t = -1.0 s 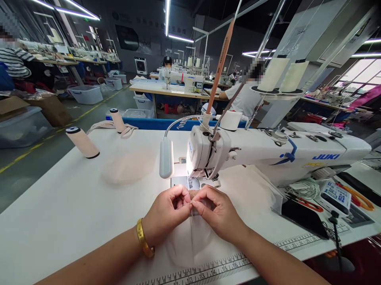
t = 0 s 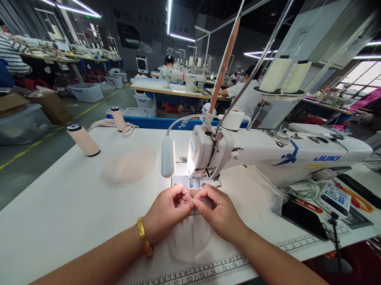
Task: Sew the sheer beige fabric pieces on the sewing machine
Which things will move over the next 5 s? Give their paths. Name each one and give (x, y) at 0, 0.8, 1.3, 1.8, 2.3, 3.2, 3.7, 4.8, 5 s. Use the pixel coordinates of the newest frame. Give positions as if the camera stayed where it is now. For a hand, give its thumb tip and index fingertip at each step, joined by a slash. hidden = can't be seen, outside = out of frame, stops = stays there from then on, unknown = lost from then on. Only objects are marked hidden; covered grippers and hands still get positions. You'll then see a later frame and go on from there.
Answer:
sheer beige fabric piece: (190, 232) (195, 221) (195, 213) (195, 210) (193, 207) (194, 190) (194, 203) (194, 188) (193, 202)
left hand: (198, 204)/(188, 204) (188, 198)/(187, 210) (190, 198)/(190, 205) (189, 198)/(189, 202) (186, 237)/(185, 219) (190, 192)/(186, 200) (187, 204)/(188, 216) (186, 190)/(190, 197) (189, 201)/(193, 210)
right hand: (196, 200)/(196, 205) (197, 194)/(197, 196) (203, 195)/(192, 197) (204, 192)/(194, 191) (195, 228)/(195, 205) (205, 188)/(204, 195) (201, 211)/(201, 215) (203, 189)/(196, 193) (197, 209)/(198, 213)

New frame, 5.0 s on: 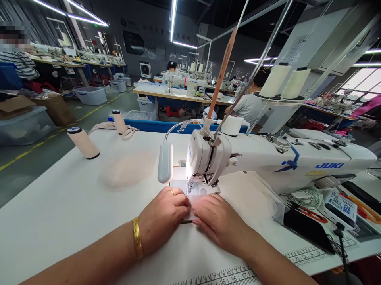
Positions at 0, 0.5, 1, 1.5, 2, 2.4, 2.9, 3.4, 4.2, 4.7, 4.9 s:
sheer beige fabric piece: (191, 208) (189, 201) (190, 201) (189, 195) (186, 190) (189, 204) (192, 207) (192, 203) (191, 199) (190, 198) (191, 193)
left hand: (187, 207)/(191, 217) (185, 202)/(189, 207) (184, 203)/(187, 210) (183, 194)/(187, 200) (183, 196)/(179, 195) (180, 202)/(176, 213) (186, 207)/(185, 218) (186, 200)/(185, 210) (183, 202)/(186, 211) (180, 205)/(186, 214) (182, 199)/(186, 208)
right hand: (195, 217)/(196, 221) (194, 214)/(193, 212) (196, 212)/(191, 210) (195, 205)/(190, 203) (195, 207)/(188, 199) (201, 211)/(197, 217) (206, 209)/(200, 213) (205, 200)/(199, 203) (203, 207)/(191, 206) (204, 208)/(191, 208) (205, 203)/(191, 202)

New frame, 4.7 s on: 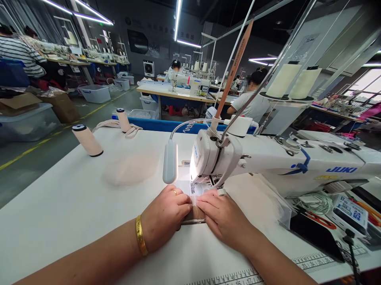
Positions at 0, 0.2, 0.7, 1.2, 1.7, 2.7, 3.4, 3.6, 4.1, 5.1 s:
sheer beige fabric piece: (193, 199) (194, 194) (191, 186) (190, 233) (181, 223) (195, 219) (194, 219) (193, 219) (196, 220) (195, 239)
left hand: (184, 206)/(189, 215) (185, 200)/(189, 209) (187, 192)/(190, 193) unknown
right hand: (208, 209)/(195, 209) (209, 204)/(195, 202) (209, 200)/(196, 193) (197, 218)/(182, 210) (199, 231)/(188, 232) (201, 204)/(202, 213) (200, 205)/(201, 213) (199, 208)/(198, 204) (204, 205)/(202, 208) (198, 202)/(201, 205)

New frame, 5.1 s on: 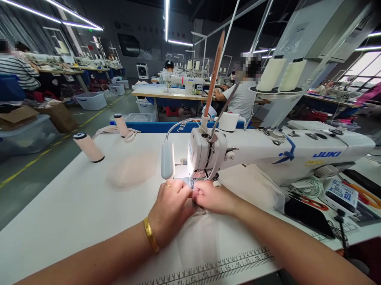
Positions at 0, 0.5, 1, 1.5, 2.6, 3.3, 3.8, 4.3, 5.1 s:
sheer beige fabric piece: (196, 230) (194, 225) (197, 211) (197, 207) (193, 199) (194, 199) (193, 196) (192, 191) (186, 189)
left hand: (190, 202)/(189, 202) (193, 201)/(189, 210) (192, 200)/(194, 199) (192, 201)/(195, 200) (189, 196)/(196, 203) (186, 198)/(191, 206) (187, 194)/(192, 200) (188, 191)/(189, 198) (187, 199)/(178, 199)
right hand: (198, 196)/(201, 198) (201, 202)/(196, 205) (203, 192)/(196, 194) (208, 196)/(198, 197) (198, 202)/(200, 211) (198, 209)/(205, 212) (199, 207)/(198, 205) (200, 200)/(199, 204) (202, 201)/(192, 198)

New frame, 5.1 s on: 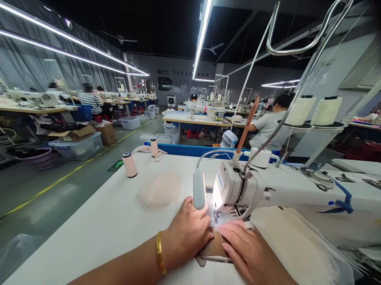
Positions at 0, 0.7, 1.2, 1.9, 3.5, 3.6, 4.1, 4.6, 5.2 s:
sheer beige fabric piece: (211, 220) (219, 229) (219, 226) (216, 218) (194, 263) (193, 261) (190, 284) outside outside
left hand: (212, 234)/(202, 231) (216, 234)/(212, 245) (216, 239)/(222, 252) (214, 231)/(218, 241) (189, 239)/(187, 241) (190, 249)/(191, 247) (188, 270)/(197, 270) (204, 275)/outside (204, 267)/(207, 281)
right hand: (231, 241)/(219, 234) (233, 244)/(221, 242) (234, 242)/(222, 240) (233, 232)/(220, 225) (212, 267)/(206, 252) (218, 264)/(210, 252) (209, 278)/(203, 275) (208, 281)/(200, 284) outside

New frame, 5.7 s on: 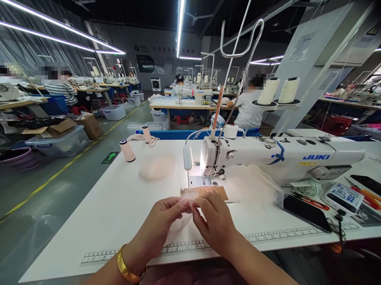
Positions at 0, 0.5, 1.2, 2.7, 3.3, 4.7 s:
sheer beige fabric piece: (183, 214) (183, 214) (191, 211) (150, 183) (153, 168) (154, 157)
left hand: (191, 199)/(192, 212) (192, 200)/(193, 212) (195, 219)/(201, 222) (150, 171)/(148, 177) unknown
right hand: (198, 206)/(195, 211) (196, 205)/(194, 209) (197, 202)/(189, 206) (165, 174)/(172, 177) (168, 162)/(169, 159) (184, 194)/(186, 192)

